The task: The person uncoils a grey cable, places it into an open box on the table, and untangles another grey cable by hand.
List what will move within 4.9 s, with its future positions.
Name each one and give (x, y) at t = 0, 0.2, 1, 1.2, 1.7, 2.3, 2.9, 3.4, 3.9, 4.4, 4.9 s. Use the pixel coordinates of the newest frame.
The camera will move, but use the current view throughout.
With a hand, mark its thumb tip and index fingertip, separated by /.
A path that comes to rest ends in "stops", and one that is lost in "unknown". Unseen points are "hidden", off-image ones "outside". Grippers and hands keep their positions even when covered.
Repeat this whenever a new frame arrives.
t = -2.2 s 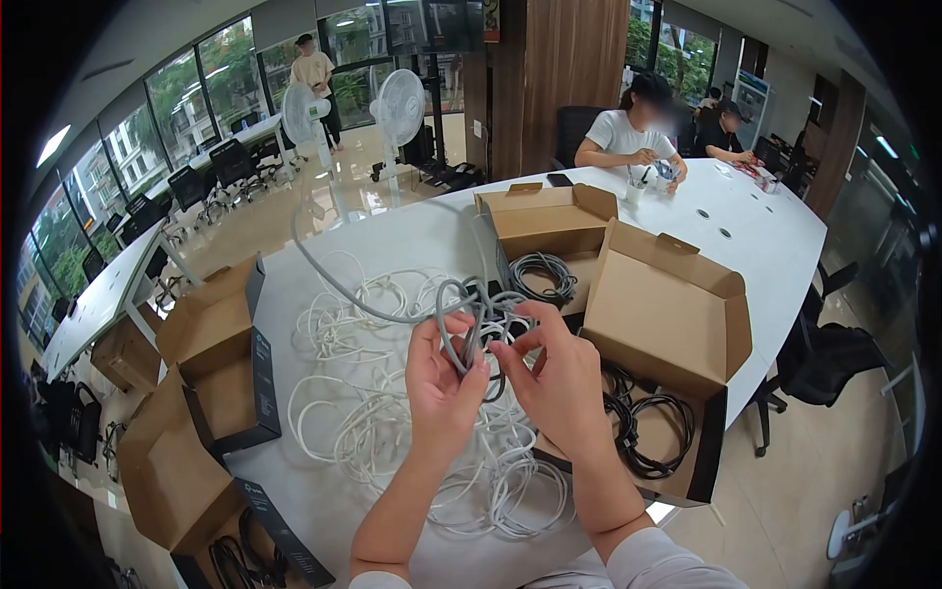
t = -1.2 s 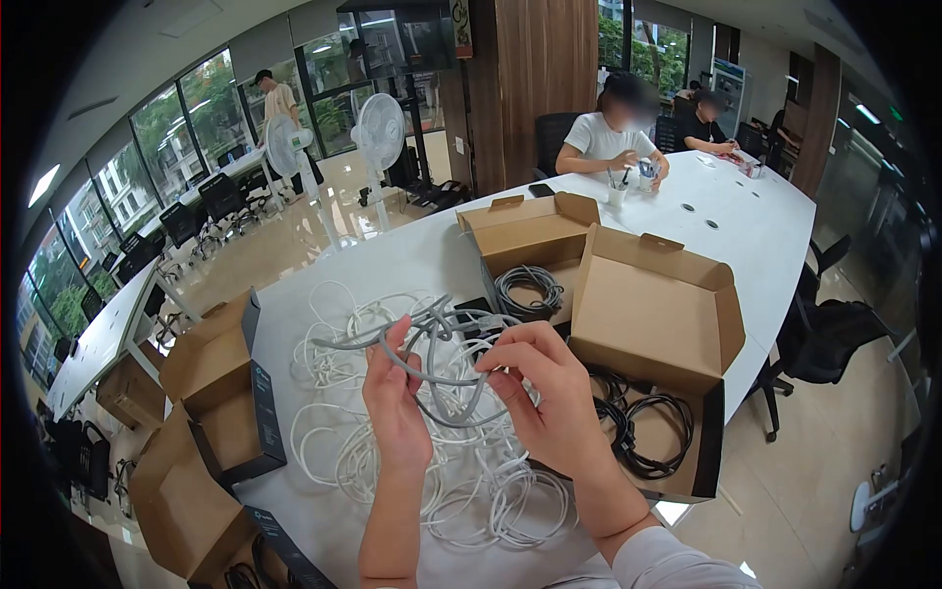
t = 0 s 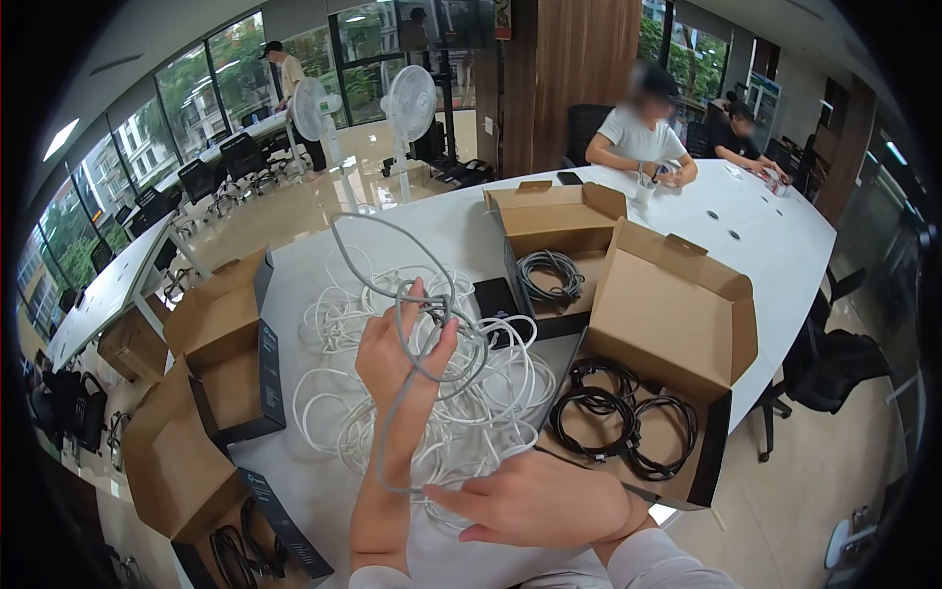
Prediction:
tangled grey ethernet cable: (437, 309) (445, 312) (464, 332) (447, 325) (393, 313) (467, 328) (421, 319) (420, 333) (438, 330) (439, 336) (417, 338)
left hand: (444, 327)/(417, 285) (442, 327)/(420, 289) (455, 352)/(445, 301) (436, 345)/(420, 295) (403, 333)/(378, 287) (468, 348)/(458, 328) (422, 336)/(397, 325) (414, 350)/(397, 341) (431, 344)/(408, 328) (434, 347)/(408, 332) (410, 349)/(387, 331)
right hand: (473, 536)/(433, 491) (466, 566)/(409, 519) (485, 363)/(491, 358) (501, 380)/(506, 379) (579, 427)/(573, 426) (514, 404)/(505, 400) (486, 350)/(452, 352) (471, 355)/(460, 326) (487, 363)/(497, 291) (489, 363)/(523, 275) (483, 371)/(494, 324)

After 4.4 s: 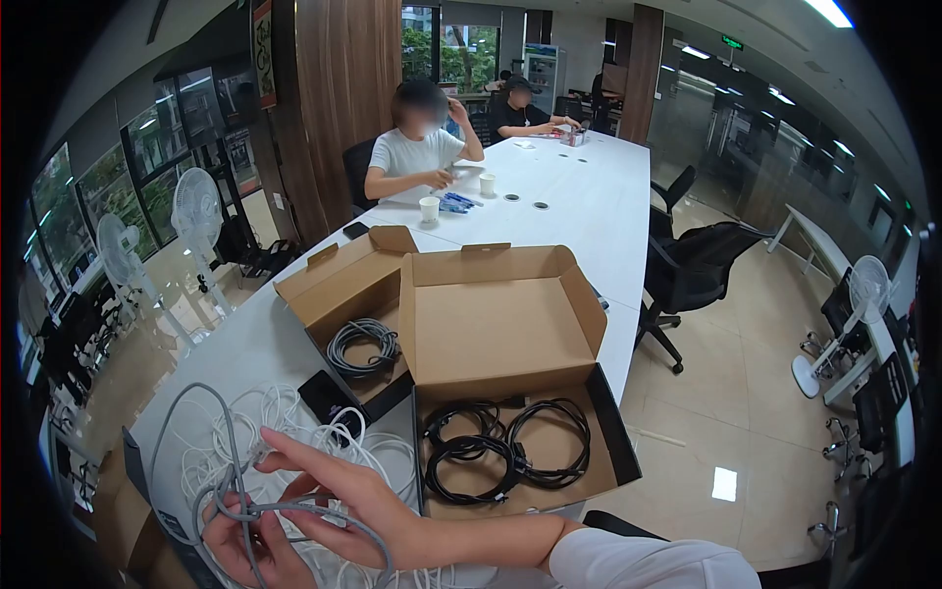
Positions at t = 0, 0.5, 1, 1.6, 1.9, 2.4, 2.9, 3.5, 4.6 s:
tangled grey ethernet cable: (246, 508) (230, 519) (241, 518) (246, 501) (250, 502) (245, 496) stops
left hand: (255, 512)/(231, 505) (237, 525)/(217, 511) (246, 528)/(225, 514) (237, 521)/(229, 508) (235, 516)/(235, 505) (230, 514)/(232, 508) (235, 498)/(237, 494) (234, 505)/(236, 502) (237, 505)/(238, 501)
right hand: (297, 517)/(270, 427) (295, 527)/(271, 488) (297, 533)/(300, 517) (305, 553)/(293, 525) (316, 547)/(307, 531) (322, 559)/(302, 536) (323, 530)/(294, 500) (315, 532)/(284, 503) (308, 537)/(286, 501)

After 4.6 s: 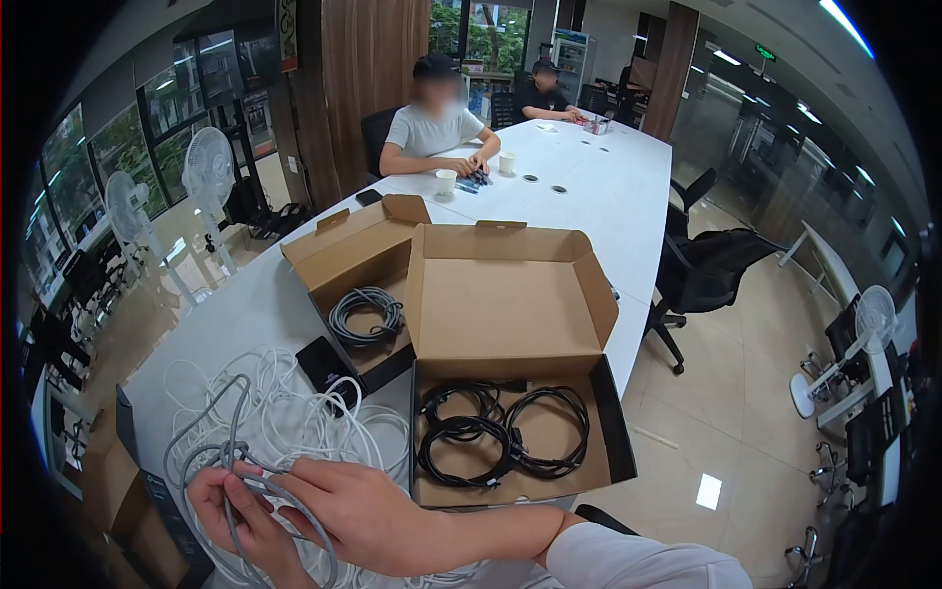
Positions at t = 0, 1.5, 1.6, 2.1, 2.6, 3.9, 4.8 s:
tangled grey ethernet cable: (233, 459) (248, 450) (249, 451) (252, 450) (266, 448) (252, 439) (252, 441)
left hand: (221, 475)/(223, 471) (230, 472)/(235, 469) (231, 471)/(235, 467) (235, 469)/(236, 465) (254, 465)/(257, 465) (260, 467)/(242, 445) (261, 468)/(216, 439)
right hand: (292, 514)/(271, 475) (306, 524)/(278, 469) (308, 525)/(280, 469) (311, 520)/(289, 475) (315, 509)/(308, 482) (304, 505)/(293, 467) (306, 513)/(306, 486)

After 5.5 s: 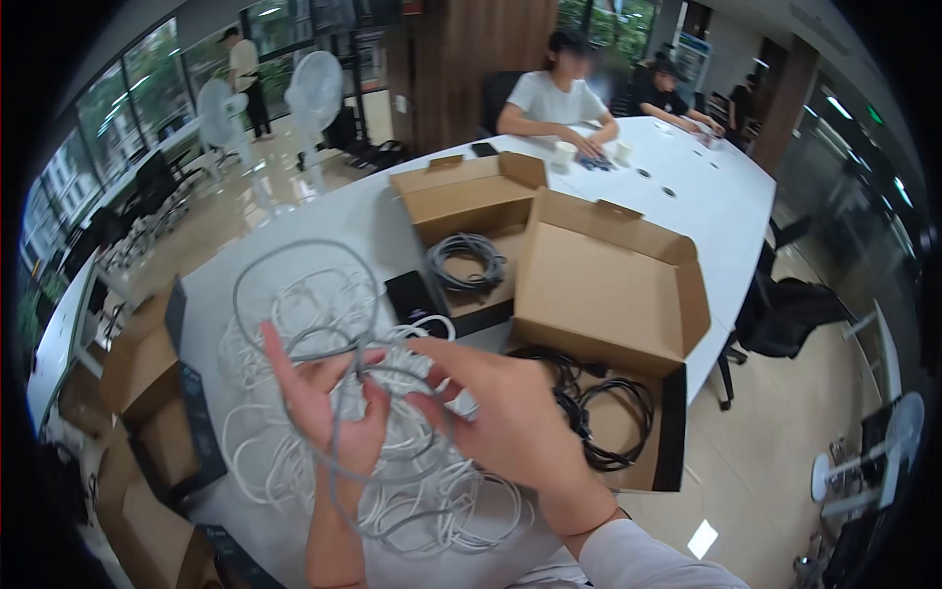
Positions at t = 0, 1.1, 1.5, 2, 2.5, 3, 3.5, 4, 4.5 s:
tangled grey ethernet cable: (358, 361) (350, 384) (368, 398) (373, 394) (384, 406) (384, 399) (386, 400) (387, 377) (405, 390)
left hand: (365, 376)/(279, 317) (360, 428)/(265, 324) (373, 448)/(287, 334) (372, 445)/(307, 347) (400, 451)/(372, 386) (402, 434)/(374, 397) (404, 411)/(370, 407) (408, 425)/(386, 433) (411, 414)/(404, 393)
right hand: (421, 402)/(415, 348) (428, 411)/(396, 355) (426, 445)/(411, 407) (410, 412)/(409, 387) (415, 401)/(407, 356) (417, 392)/(406, 325) (417, 383)/(428, 304) (407, 389)/(412, 320) (441, 351)/(406, 343)

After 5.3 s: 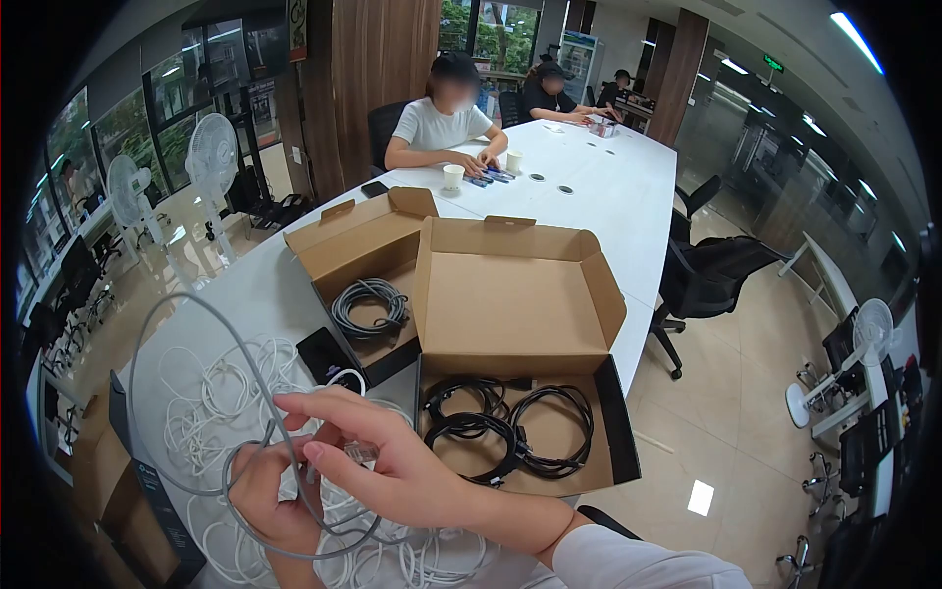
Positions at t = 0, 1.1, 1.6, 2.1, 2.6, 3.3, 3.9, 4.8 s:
tangled grey ethernet cable: (291, 454) (283, 472) (318, 500) (326, 521) (286, 499) (307, 478) (288, 424) (240, 436)
left hand: (308, 456)/(294, 455) (270, 485)/(299, 456) (310, 522)/(341, 538) (326, 552)/(366, 566) (264, 507)/(312, 516) (249, 448)/(290, 452) (220, 438)/(243, 420) (198, 448)/(206, 416)
right hand: (315, 451)/(281, 406) (307, 479)/(305, 450) (309, 453)/(306, 433) (311, 466)/(270, 447) (299, 485)/(295, 485) (332, 431)/(319, 409) (341, 410)/(320, 386) (338, 480)/(280, 461)

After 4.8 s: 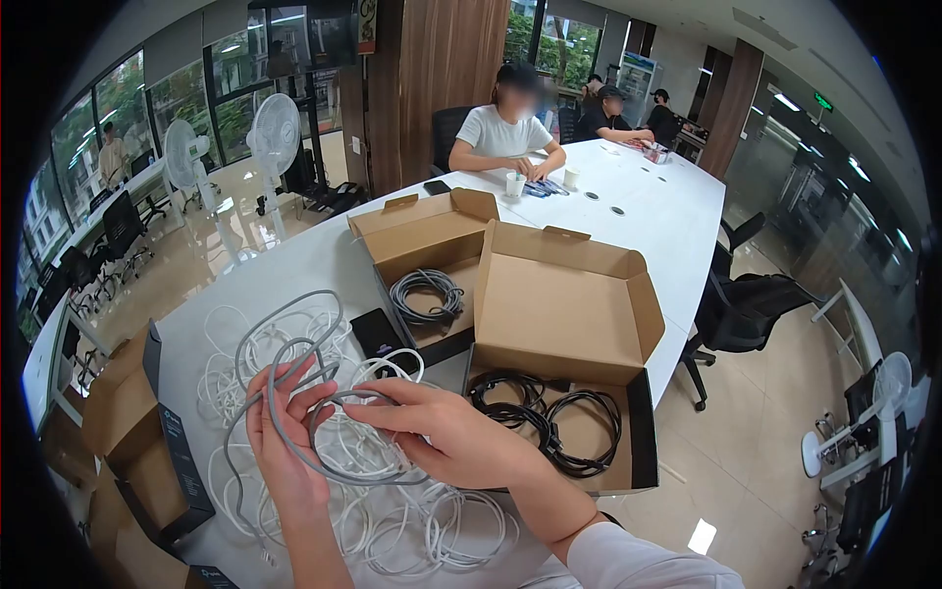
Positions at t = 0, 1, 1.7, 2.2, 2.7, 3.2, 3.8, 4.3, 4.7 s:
tangled grey ethernet cable: (312, 383) (316, 386) (310, 380) (303, 370) (313, 365) (310, 370) (331, 381) (333, 398) (317, 397)
left hand: (263, 390)/(276, 362) (257, 399)/(269, 370) (255, 400)/(272, 375) (258, 401)/(275, 375) (271, 393)/(290, 371) (272, 399)/(287, 375) (318, 417)/(302, 380) (318, 409)/(310, 378) (334, 405)/(304, 372)
right hand: (401, 435)/(351, 409) (381, 446)/(349, 400) (390, 432)/(363, 368) (383, 412)/(378, 336) (411, 380)/(411, 316) (420, 367)/(421, 315) (377, 417)/(380, 350) (379, 432)/(367, 363) (373, 451)/(348, 372)

